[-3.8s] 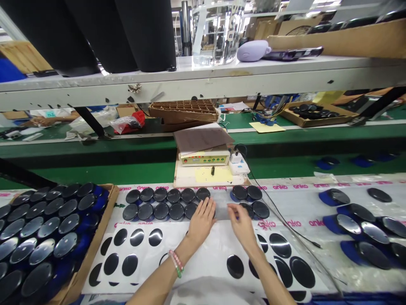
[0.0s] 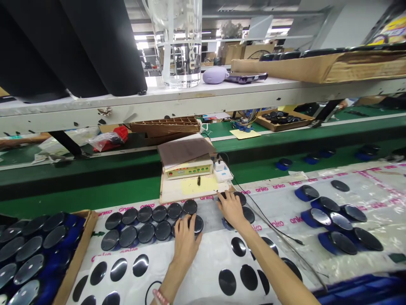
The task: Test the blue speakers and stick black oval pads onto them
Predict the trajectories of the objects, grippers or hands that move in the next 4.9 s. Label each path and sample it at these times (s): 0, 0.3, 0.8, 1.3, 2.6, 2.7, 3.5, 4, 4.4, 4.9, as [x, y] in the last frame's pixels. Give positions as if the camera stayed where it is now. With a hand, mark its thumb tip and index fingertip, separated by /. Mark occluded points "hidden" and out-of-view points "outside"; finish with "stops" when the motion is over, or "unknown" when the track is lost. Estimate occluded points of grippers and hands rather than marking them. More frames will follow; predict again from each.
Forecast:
blue speaker with black top: [228, 222] [228, 222] [228, 222] [233, 219] [206, 206] [206, 206] [203, 202] stops
left hand: [196, 230]/[196, 215] [196, 230]/[196, 215] [197, 230]/[197, 214] [231, 231]/[233, 216] [195, 198]/[194, 194] [205, 206]/[204, 199] [236, 203]/[237, 195] [200, 212]/[205, 204] [196, 277]/[194, 253] [195, 276]/[191, 253]
right hand: [218, 202]/[218, 192] [216, 204]/[217, 193] [233, 198]/[234, 190] [235, 201]/[235, 193] [208, 204]/[208, 195] [227, 203]/[226, 191] [239, 197]/[244, 191] [235, 222]/[236, 209] [229, 264]/[220, 255] [235, 277]/[233, 288]

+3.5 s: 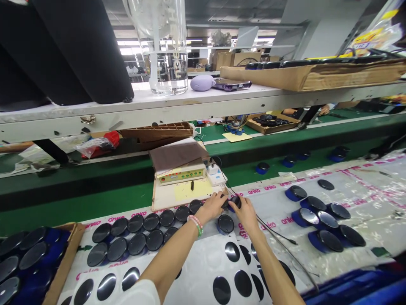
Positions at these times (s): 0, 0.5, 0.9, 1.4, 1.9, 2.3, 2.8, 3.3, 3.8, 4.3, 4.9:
black oval pad: [221, 290] [221, 290] [221, 290] [221, 296] [212, 223] [197, 205] stops
black oval pad: [232, 252] [232, 252] [232, 252] [232, 252] [232, 252] [232, 252] [232, 252] [232, 252] [232, 252] [232, 252] [225, 244]
left hand: [228, 207]/[229, 198] [193, 218]/[197, 209] [189, 287]/[187, 262] [188, 286]/[184, 262] [189, 232]/[187, 221] [200, 216]/[193, 201] [200, 216]/[193, 202] [200, 215]/[193, 202] [200, 214]/[193, 202] [199, 214]/[195, 199] [224, 254]/[218, 229]
right hand: [231, 200]/[236, 194] [227, 226]/[228, 213] [222, 271]/[213, 262] [228, 284]/[226, 296] [215, 217]/[219, 219] [203, 198]/[203, 197] [202, 201]/[202, 199] [201, 200]/[202, 198] [201, 200]/[202, 197] [201, 201]/[201, 199] [232, 248]/[219, 243]

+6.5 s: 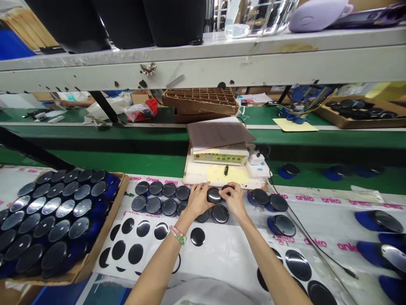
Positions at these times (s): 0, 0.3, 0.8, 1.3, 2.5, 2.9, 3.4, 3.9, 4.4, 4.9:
black oval pad: [263, 279] [263, 279] [263, 279] [263, 279] [206, 213] [199, 214] [199, 213] [199, 213] [203, 214] [203, 214]
left hand: [214, 203]/[214, 186] [214, 203]/[214, 186] [214, 202]/[214, 183] [212, 201]/[223, 186] [204, 224]/[194, 207] [205, 222]/[196, 206] [205, 221]/[196, 206] [203, 220]/[195, 206] [208, 224]/[214, 210] [238, 202]/[238, 192]
right hand: [221, 188]/[223, 186] [219, 190]/[222, 191] [220, 192]/[220, 194] [256, 234]/[251, 230] [214, 207]/[216, 212] [207, 207]/[209, 213] [209, 208]/[209, 212] [207, 208]/[208, 214] [241, 255]/[242, 233] [262, 247]/[263, 231]

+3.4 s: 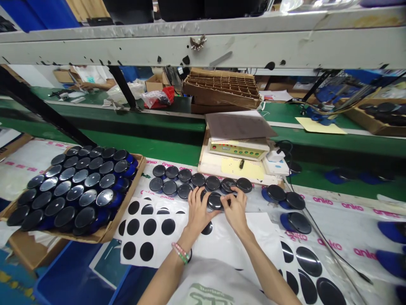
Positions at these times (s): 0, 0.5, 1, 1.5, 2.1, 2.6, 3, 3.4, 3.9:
blue speaker with black top: [275, 193] [275, 193] [275, 193] [275, 193] [270, 199] [275, 201] [254, 206] [257, 208] [257, 209]
left hand: [219, 208]/[211, 193] [217, 207]/[210, 193] [222, 211]/[230, 199] [253, 195]/[254, 185] [246, 206]/[256, 204] [240, 203]/[250, 203] [236, 202]/[245, 203] [235, 205]/[243, 206] [248, 215]/[264, 204]
right hand: [224, 196]/[223, 201] [222, 197]/[223, 202] [252, 243]/[255, 224] [276, 239]/[278, 225] [266, 201]/[267, 187] [273, 207]/[264, 200] [250, 208]/[247, 199] [291, 201]/[289, 188] [286, 203]/[291, 192]

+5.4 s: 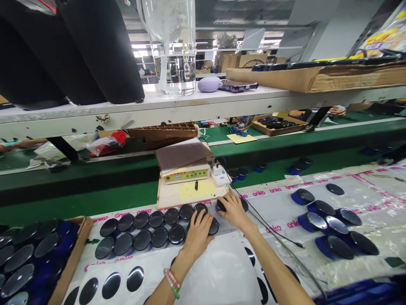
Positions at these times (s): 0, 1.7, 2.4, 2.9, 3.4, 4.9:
blue speaker with black top: [223, 204] [215, 209] stops
blue speaker with black top: [242, 204] [276, 200] [274, 203] stops
black oval pad: [180, 268] [180, 268] [175, 269] [172, 268] [177, 208] [170, 215]
left hand: [214, 236]/[216, 216] [157, 262]/[163, 253] [156, 267]/[157, 262] [156, 267]/[158, 261] [167, 227]/[162, 213] [171, 226]/[168, 210]
right hand: [217, 208]/[217, 197] [273, 190]/[276, 188] [181, 277]/[170, 276] [178, 272]/[177, 281] [177, 202]/[180, 203] [174, 207]/[177, 205]

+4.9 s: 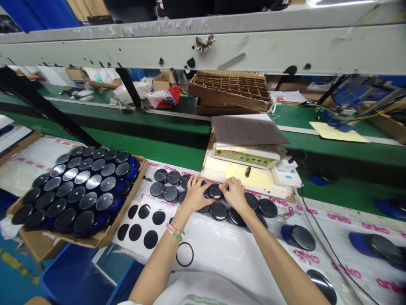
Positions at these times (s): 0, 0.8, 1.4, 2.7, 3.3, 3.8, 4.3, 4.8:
black oval pad: hidden hidden hidden [173, 228] [200, 224] [205, 205] [201, 205] [200, 205]
left hand: [213, 201]/[213, 185] [214, 201]/[214, 185] [209, 180]/[207, 173] [160, 208]/[163, 204] [162, 208]/[163, 204] [205, 215]/[196, 197] stops
right hand: [219, 184]/[222, 183] [218, 184]/[221, 183] [218, 189]/[217, 187] [173, 225]/[169, 226] [208, 221]/[206, 223] [210, 197]/[212, 201] [209, 200]/[208, 204] [208, 200]/[209, 203]

